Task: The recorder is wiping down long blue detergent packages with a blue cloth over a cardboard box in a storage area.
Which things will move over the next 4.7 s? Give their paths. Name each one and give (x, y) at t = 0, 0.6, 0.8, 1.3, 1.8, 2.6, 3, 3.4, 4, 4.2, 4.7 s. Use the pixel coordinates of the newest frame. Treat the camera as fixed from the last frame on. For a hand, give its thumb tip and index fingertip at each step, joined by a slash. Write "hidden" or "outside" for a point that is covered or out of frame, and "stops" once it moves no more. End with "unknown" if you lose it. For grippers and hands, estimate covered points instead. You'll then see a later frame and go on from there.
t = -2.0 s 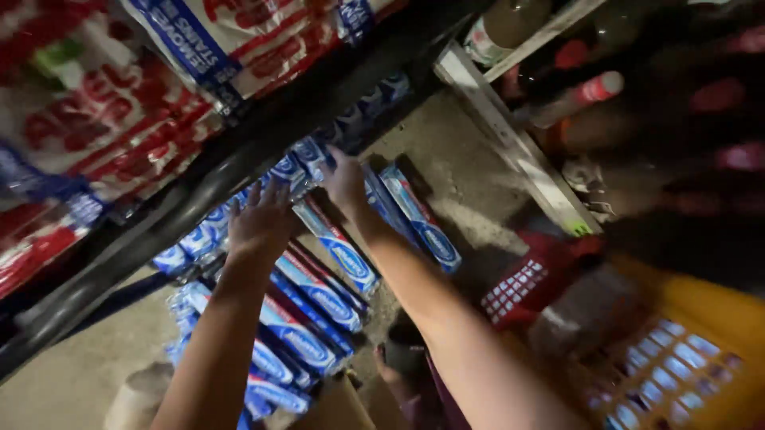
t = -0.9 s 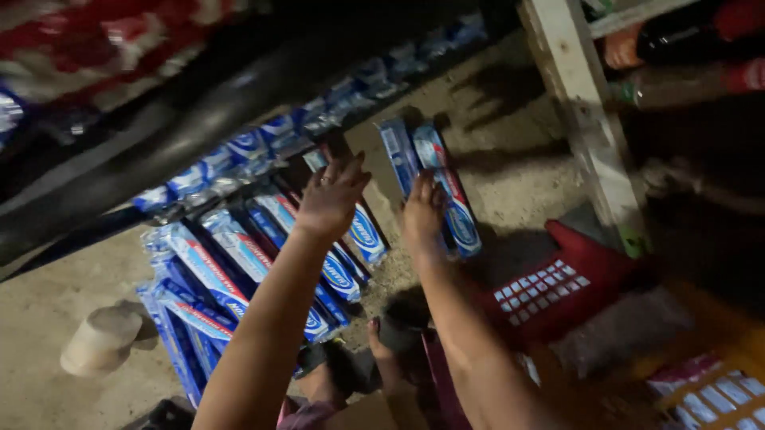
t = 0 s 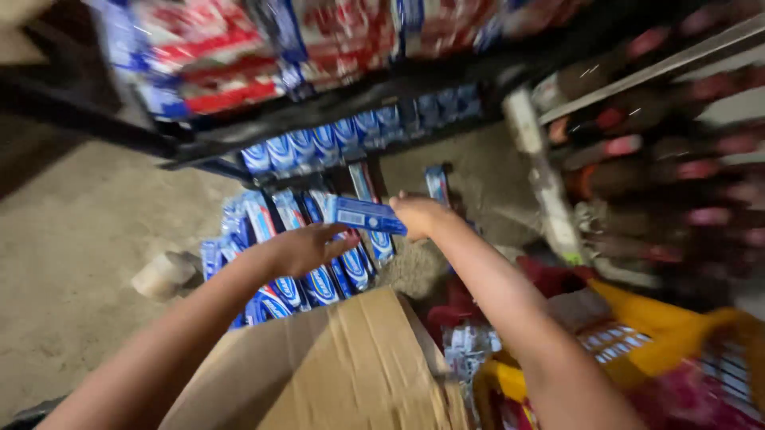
long blue detergent bar package: (373, 217) (303, 363) (293, 336) (305, 345) outside outside (341, 366) outside outside outside outside
blue cloth: hidden outside outside outside outside outside outside (353, 419) (389, 421) (407, 390) outside
left hand: (351, 242)/(347, 232) (254, 366)/(259, 334) (239, 381)/(243, 347) (250, 384)/(257, 359) outside outside outside outside outside outside outside
right hand: (412, 234)/(398, 210) (340, 390)/(290, 373) outside/(305, 406) (368, 427)/(338, 423) outside (329, 416)/(328, 373) outside (338, 378)/(344, 348) (391, 399)/(407, 371) (406, 388)/(429, 347) (417, 429)/(426, 389)

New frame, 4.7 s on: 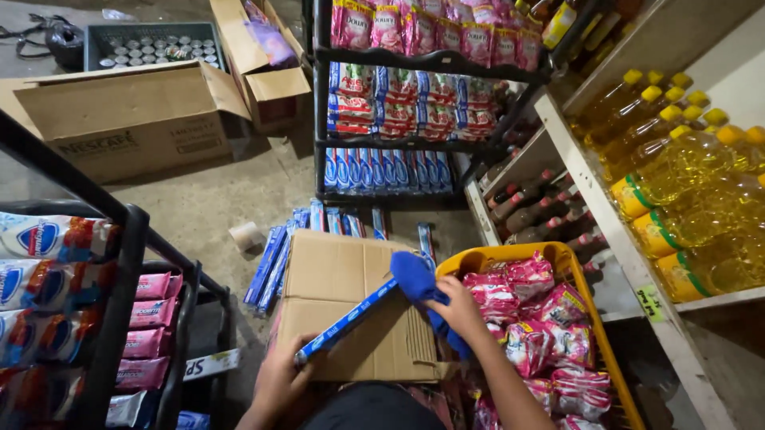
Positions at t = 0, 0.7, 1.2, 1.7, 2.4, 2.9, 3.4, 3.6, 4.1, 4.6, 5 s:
long blue detergent bar package: (356, 313) (352, 301) (349, 307) (352, 303) (353, 305) (351, 317) (356, 304) (355, 310) (371, 294) (359, 305) (371, 299)
blue cloth: (422, 293) (369, 301) (402, 293) (392, 294) (433, 259) (390, 250) (385, 275) (390, 273) (333, 318) (399, 274) (324, 318)
left hand: (314, 360)/(316, 337) (311, 352)/(308, 326) (307, 357)/(313, 332) (310, 355)/(313, 331) (308, 356)/(310, 337) (325, 366)/(336, 334) (313, 355)/(292, 317) (315, 359)/(281, 320) stops
right hand: (424, 303)/(430, 285) (331, 317)/(330, 305) (357, 287)/(365, 282) (337, 303)/(346, 297) (454, 217)/(452, 222) (439, 200)/(411, 216) (367, 276)/(375, 263) (381, 268)/(392, 257) (317, 334)/(320, 311) (390, 262)/(402, 253) (310, 335)/(317, 310)

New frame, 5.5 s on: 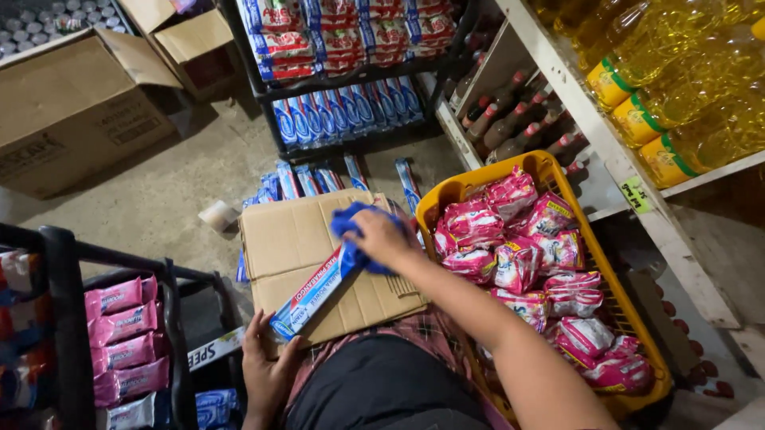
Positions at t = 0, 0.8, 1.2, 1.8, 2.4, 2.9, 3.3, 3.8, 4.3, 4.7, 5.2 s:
long blue detergent bar package: (331, 275) (334, 279) (350, 263) (338, 269) (336, 276) (342, 268) (351, 267) (393, 231) (426, 262) (434, 252) (442, 241)
blue cloth: (362, 233) (374, 231) (304, 294) (372, 233) (361, 242) (325, 274) (330, 287) (413, 239) (443, 270) (453, 251) (461, 246)
flattened brown cardboard sheet: (327, 265) (327, 265) (327, 265) (327, 265) (327, 265) (327, 265) (327, 265) (327, 265) (327, 265) (327, 265) (348, 281)
left hand: (295, 340)/(258, 312) (286, 335)/(258, 298) (285, 334)/(237, 303) (292, 328)/(251, 297) (297, 328)/(262, 296) (295, 328)/(266, 297) (308, 324)/(280, 295) (316, 361)/(328, 326) (336, 337)/(348, 317) (349, 330)/(359, 311) (345, 346)/(352, 338)
right hand: (342, 237)/(350, 224) (360, 225)/(365, 212) (281, 313)/(293, 291) (351, 236)/(363, 227) (341, 257)/(349, 242) (315, 307)/(310, 277) (326, 319)/(305, 292) (412, 228)/(428, 184) (463, 247)/(465, 216) (492, 228)/(484, 213) (512, 217)/(489, 203)

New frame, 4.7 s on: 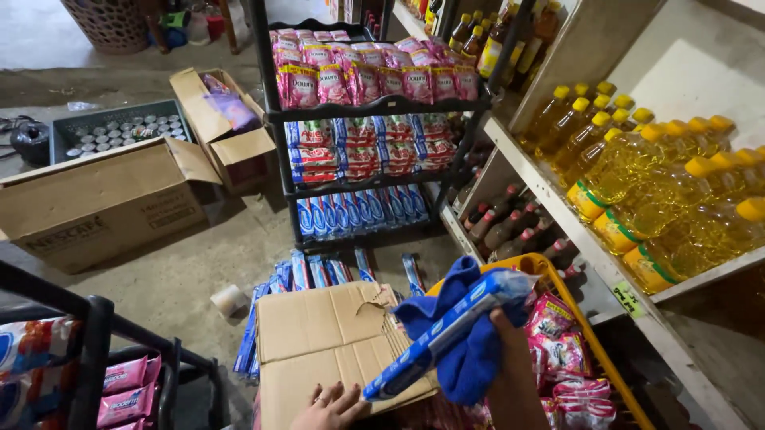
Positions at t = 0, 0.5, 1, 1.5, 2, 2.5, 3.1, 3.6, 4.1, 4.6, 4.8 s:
long blue detergent bar package: (442, 334) (450, 323) (401, 346) (393, 341) (347, 366) (350, 351) (332, 338) (330, 349) (344, 341) (334, 355) (337, 351)
blue cloth: (460, 334) (468, 329) (421, 334) (450, 277) (358, 333) (378, 290) (385, 282) (337, 336) (369, 289) (378, 304) (382, 305)
flattened brown cardboard sheet: (338, 355) (359, 359) (356, 367) stops
left hand: (351, 419)/(363, 398) (351, 429)/(357, 422) (359, 422)/(370, 390) (356, 404)/(365, 378) (336, 382)/(348, 379) (331, 386)/(344, 380) (324, 407)/(317, 371) (322, 419)/(320, 394) (324, 405)/(316, 361) (322, 402)/(285, 356) (321, 401)/(293, 357)
right hand: (496, 313)/(489, 299) (514, 302)/(492, 289) (454, 301)/(430, 301) (455, 256)/(457, 259) (348, 365)/(339, 339) (358, 292)/(360, 284) (398, 251)/(376, 257) (325, 371)/(313, 356) (366, 264)/(366, 258) (338, 337)/(338, 318) (354, 318)/(356, 299)

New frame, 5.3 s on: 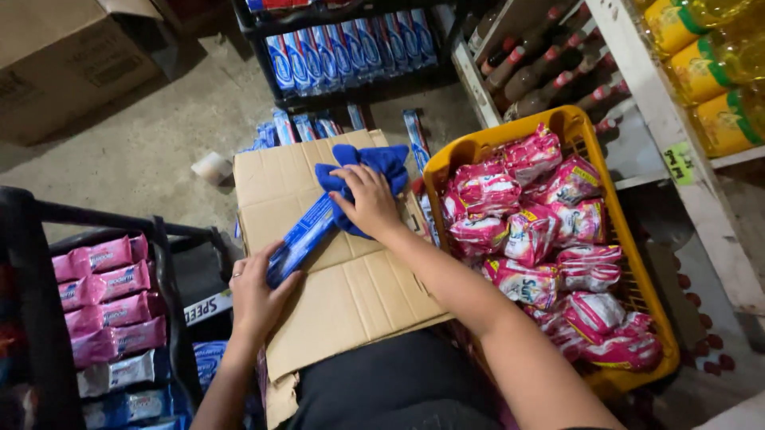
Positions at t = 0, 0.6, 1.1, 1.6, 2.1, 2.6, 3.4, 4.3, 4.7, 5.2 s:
long blue detergent bar package: (316, 225) (349, 179) (300, 241) (312, 220) (346, 179) (317, 223) (306, 224) (324, 195) (307, 226) (309, 225)
blue cloth: (363, 179) (307, 225) (351, 183) (358, 173) (303, 225) (373, 175) (360, 166) (280, 215) (368, 153) (366, 161)
left hand: (297, 278)/(279, 247) (293, 283)/(228, 238) (295, 275)/(269, 242) (286, 271)/(278, 254) (274, 261)/(271, 258) (278, 262)/(275, 260) (283, 288)/(285, 280) (268, 297)/(225, 265) (270, 295)/(243, 267) (254, 279)/(249, 289)
right hand: (332, 198)/(335, 176) (282, 267)/(273, 250) (303, 218)/(305, 194) (366, 161)/(356, 163) (288, 269)/(279, 247) (353, 170)/(356, 160) (326, 183)/(326, 176) (268, 273)/(252, 253) (339, 171)/(338, 158) (343, 168)/(343, 154)

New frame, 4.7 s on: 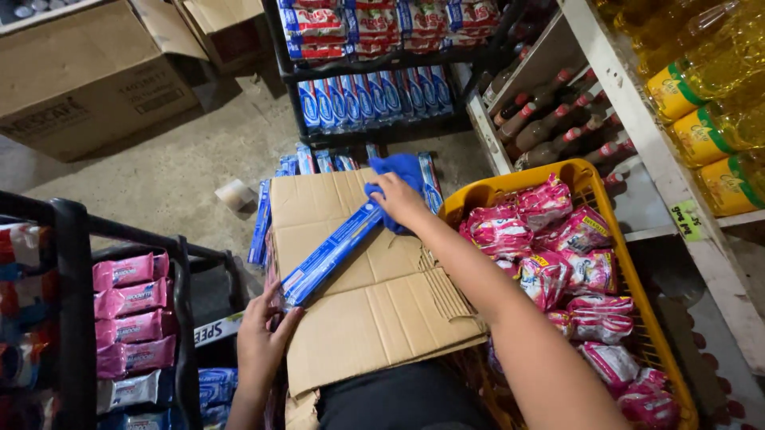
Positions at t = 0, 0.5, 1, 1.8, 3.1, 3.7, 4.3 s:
long blue detergent bar package: (338, 247) (337, 248) (301, 279) (364, 245) (356, 271) (358, 276) (363, 260)
blue cloth: (397, 183) (394, 190) (332, 237) (394, 228) (400, 211) (517, 146) (332, 279)
left hand: (299, 313)/(276, 283) (281, 296)/(276, 306) (275, 292)/(279, 302) (297, 309)/(298, 292) (313, 323)/(316, 311) (315, 319)/(319, 311) (315, 316)/(315, 307)
right hand: (369, 198)/(368, 186) (373, 195)/(373, 183) (323, 306)/(299, 260) (436, 172)/(418, 171) (399, 194)/(403, 186) (523, 107)/(532, 100) (328, 300)/(318, 272)

